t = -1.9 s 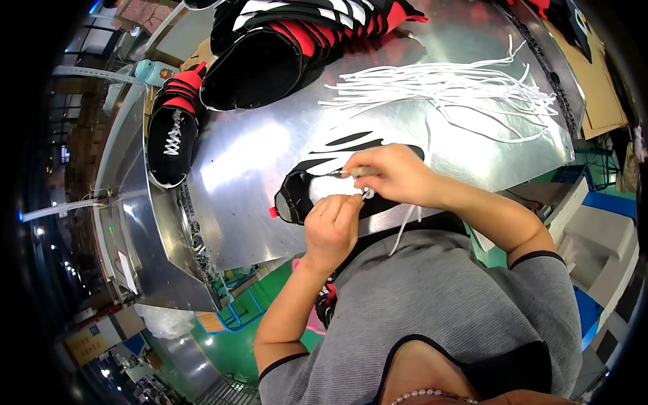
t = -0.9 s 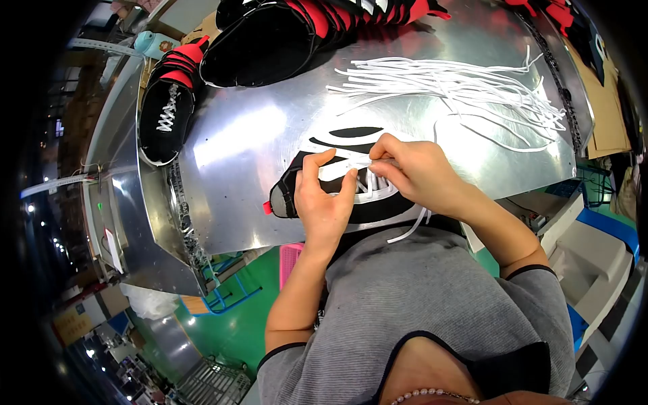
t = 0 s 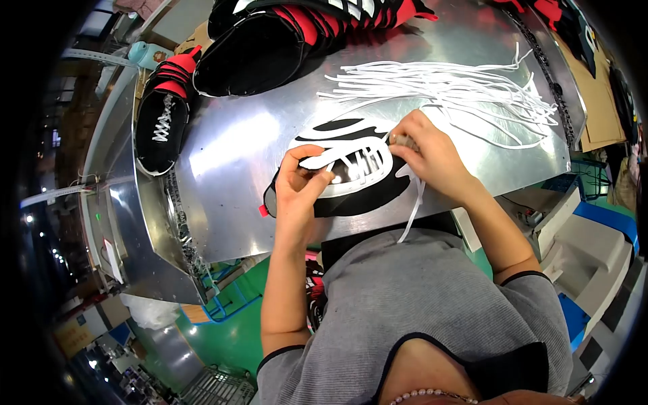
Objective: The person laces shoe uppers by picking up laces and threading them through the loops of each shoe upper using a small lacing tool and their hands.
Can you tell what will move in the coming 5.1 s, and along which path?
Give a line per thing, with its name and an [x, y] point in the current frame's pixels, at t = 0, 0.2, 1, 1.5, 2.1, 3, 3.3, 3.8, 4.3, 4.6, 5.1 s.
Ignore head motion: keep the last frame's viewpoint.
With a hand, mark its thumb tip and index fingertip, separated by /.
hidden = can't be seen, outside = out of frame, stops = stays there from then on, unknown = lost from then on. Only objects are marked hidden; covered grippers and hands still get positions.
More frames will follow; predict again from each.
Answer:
black and white shoe upper: [342, 170] [339, 165] [330, 145] [339, 142] [327, 154] [328, 153] [332, 153] [329, 165] [324, 182] [324, 177] [332, 178]
small lacing tool: [403, 141] [392, 130] [405, 169] [389, 156] [373, 142] [386, 152] [383, 166] [366, 164] [364, 154] [364, 147] [362, 136]
white shoelace: [359, 165] [356, 160] [355, 145] [363, 158] [355, 154] [357, 147] [363, 150] [354, 153] [354, 196] [354, 167] [356, 174]
left hand: [329, 169]/[317, 145] [339, 197]/[320, 168] [345, 172]/[344, 161] [334, 164]/[336, 148] [350, 173]/[347, 157] [356, 164]/[343, 157] [354, 164]/[341, 159] [353, 175]/[344, 170] [343, 195]/[343, 193] [345, 192]/[343, 188] [338, 174]/[304, 142]
right hand: [393, 151]/[396, 135] [388, 138]/[383, 122] [384, 178]/[382, 169] [385, 207]/[378, 202] [358, 149]/[357, 140] [370, 156]/[376, 141] [380, 171]/[385, 163] [364, 170]/[370, 156] [357, 178]/[349, 167] [341, 119]/[330, 111] [347, 153]/[343, 144]

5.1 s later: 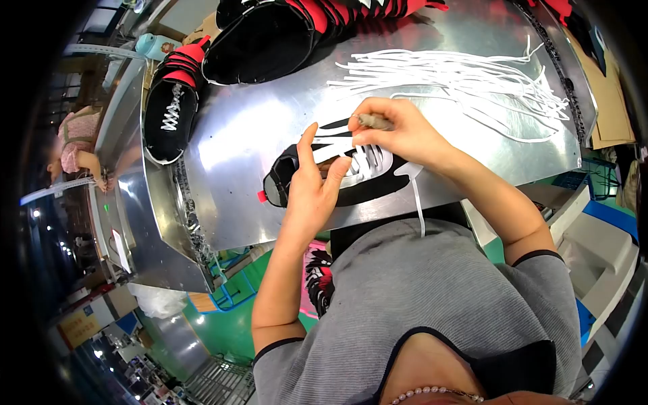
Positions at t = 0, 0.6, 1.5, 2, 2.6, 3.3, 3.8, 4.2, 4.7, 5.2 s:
black and white shoe upper: [342, 164] [341, 162] [346, 160] [346, 156] [339, 158] [338, 163] [340, 157] [332, 155] [354, 156] [347, 170]
small lacing tool: [374, 122] [375, 138] [388, 115] [384, 142] [377, 175] [381, 166] [384, 178] [364, 171] [373, 146] [382, 121]
white shoelace: [367, 160] [363, 157] [362, 156] [349, 159] [352, 158] [352, 158] [359, 152] [347, 147] [345, 152] [369, 163]
left hand: [349, 160]/[314, 128] [346, 150]/[325, 135] [352, 172]/[343, 139] [329, 139]/[327, 127] [334, 185]/[327, 177] [339, 185]/[333, 176] [350, 179]/[339, 170] [345, 180]/[338, 170] [346, 186]/[348, 164] [360, 204]/[355, 195]
right hand: [358, 139]/[354, 130] [368, 143]/[373, 135] [371, 121]/[369, 108] [363, 219]/[356, 221] [357, 181]/[360, 180] [357, 172]/[360, 170] [374, 184]/[383, 172] [357, 176]/[364, 166] [362, 180]/[360, 169] [367, 128]/[369, 116]

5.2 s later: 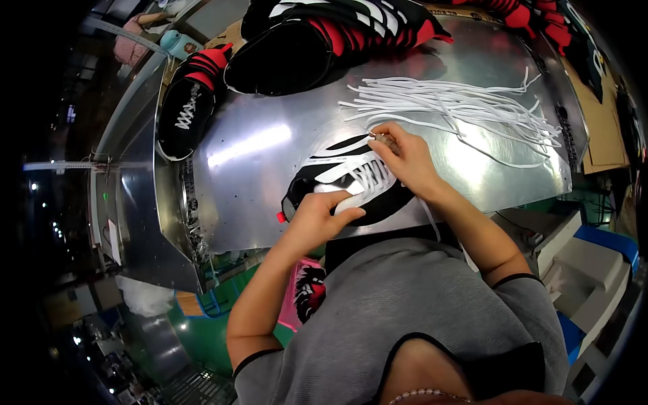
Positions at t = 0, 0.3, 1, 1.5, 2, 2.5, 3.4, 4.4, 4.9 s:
black and white shoe upper: [349, 182] [350, 181] [350, 172] [279, 145] [173, 165] [185, 116] stops
black and white shoe upper: [278, 59] [278, 59] [278, 59] [278, 59] [278, 59] [278, 59] [293, 170] [306, 164] [304, 170]
small lacing tool: [385, 141] [376, 155] [382, 148] [404, 149] hidden hidden [411, 147] [353, 158] [350, 163]
white shoelace: [371, 177] [367, 181] [367, 170] [319, 138] [238, 119] [191, 112] stops
white shoelace: [429, 218] [429, 218] [429, 218] [429, 218] [344, 170] [353, 145] [370, 132] [336, 177] [341, 178]
left hand: [360, 214]/[355, 206] [350, 197]/[362, 194] [321, 212]/[327, 200] [287, 176]/[261, 150] [184, 158]/[182, 145] [227, 93]/[203, 81] [354, 188]/[348, 169] [319, 157]/[338, 157] [325, 163]/[328, 154]
right hand: [371, 146]/[374, 136] [362, 163]/[362, 155] [372, 158]/[371, 151] [383, 159]/[376, 144] [338, 233]/[335, 223] [342, 218]/[340, 212] [393, 153]/[394, 151] [335, 162]/[338, 168] [350, 165]/[347, 161]

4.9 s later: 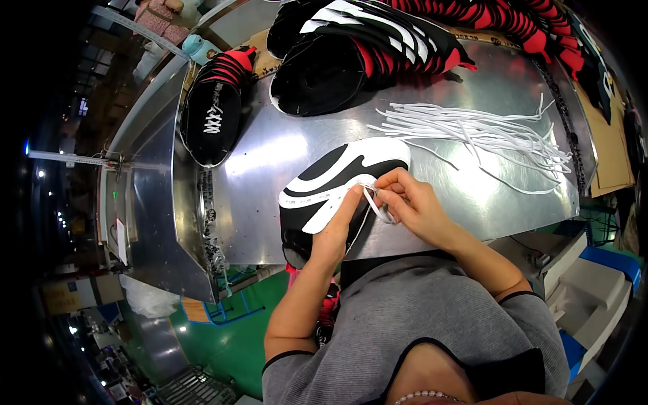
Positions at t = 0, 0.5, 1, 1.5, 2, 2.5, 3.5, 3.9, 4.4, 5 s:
black and white shoe upper: [336, 194] [343, 223] [316, 198] [313, 194] [307, 179] [255, 145] [357, 187] [357, 180] [365, 192] [347, 197]
small lacing tool: [383, 190] [391, 173] [398, 156] [381, 136] [369, 179] [379, 173] [399, 162] [398, 186] [409, 176] [423, 162]
white shoelace: [373, 205] [382, 209] [360, 202] [354, 185] [344, 178] [331, 187] [379, 182] [381, 175] [378, 160] [389, 225]
left hand: [359, 190]/[361, 180] [372, 213]/[367, 199] [336, 196]/[344, 194] [333, 209]/[333, 199] [335, 203]/[330, 195] [263, 189]/[252, 176] [373, 180]/[359, 188] [370, 174]/[357, 185] [375, 193]/[377, 181] [361, 209]/[365, 214]
right hand: [384, 194]/[380, 188] [376, 187]/[378, 184] [376, 178]/[374, 152] [353, 147]/[362, 138] [346, 187]/[351, 183] [432, 258]/[433, 252] [389, 164]/[393, 158] [393, 189]/[398, 185] [385, 186]/[388, 175] [394, 182]/[410, 157]

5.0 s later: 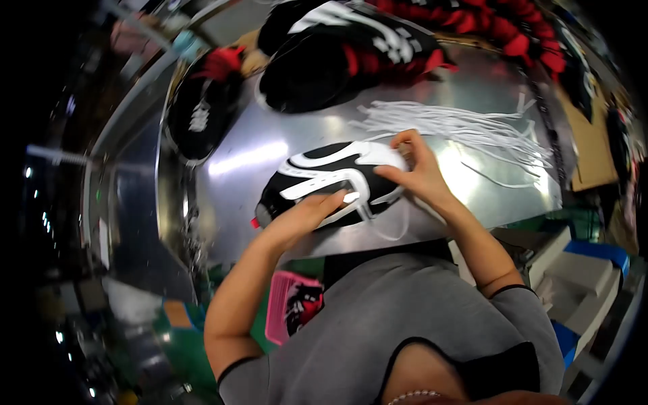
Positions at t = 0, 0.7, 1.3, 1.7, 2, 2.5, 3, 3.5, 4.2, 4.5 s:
black and white shoe upper: [332, 184] [330, 184] [354, 179] [358, 173] [349, 173] [349, 169] [353, 170] [356, 180] [347, 177] [347, 183]
small lacing tool: [405, 152] [405, 161] [428, 152] [431, 154] [424, 157] [404, 162] [389, 161] [394, 176] hidden hidden
white shoelace: [373, 215] [370, 211] [263, 202] [271, 205] [349, 173] [391, 186] [384, 192] [382, 199] [375, 196] [381, 192]
left hand: [345, 197]/[349, 205] [342, 183]/[341, 182] [159, 236]/[158, 238] [168, 229]/[167, 232] [272, 204]/[271, 201] [382, 160]/[378, 152] [360, 146]/[364, 173] [368, 175]/[363, 175] [363, 181]/[364, 186] [355, 177]/[361, 191]
right hand: [378, 171]/[393, 147] [381, 173]/[393, 162] [403, 155]/[414, 153] [410, 154]/[421, 156] [407, 158]/[418, 158] [384, 167]/[382, 170] [374, 166]/[380, 150] [388, 178]/[391, 169] [374, 177]/[377, 174] [388, 160]/[388, 157]

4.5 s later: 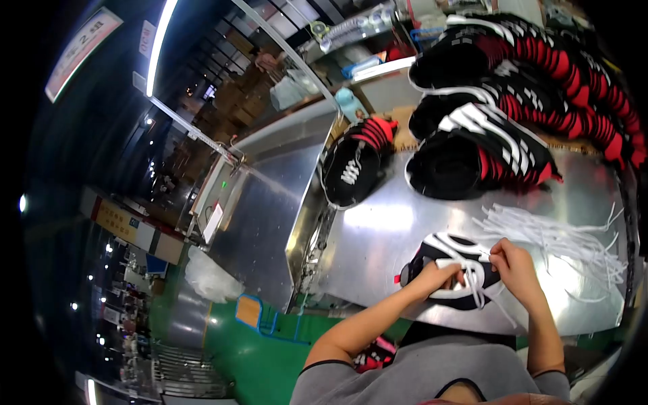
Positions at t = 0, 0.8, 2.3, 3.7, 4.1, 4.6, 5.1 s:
small lacing tool: hidden hidden [498, 288] [481, 279] [490, 274] [500, 268] [468, 341]
white shoelace: [476, 283] [383, 254] [474, 278] [466, 290] [457, 290] [472, 275] [468, 297]
left hand: [461, 267]/[462, 279] [299, 255]/[298, 254] [457, 295]/[456, 291] [458, 281]/[448, 271] [455, 283]/[451, 263] [444, 270]/[444, 256] [462, 277]/[459, 270]
right hand: [488, 259]/[489, 257] [483, 248]/[485, 241] [490, 290]/[494, 284] [474, 281]/[478, 277] [461, 278]/[466, 269] [490, 280]/[498, 269] [471, 345]/[471, 341]

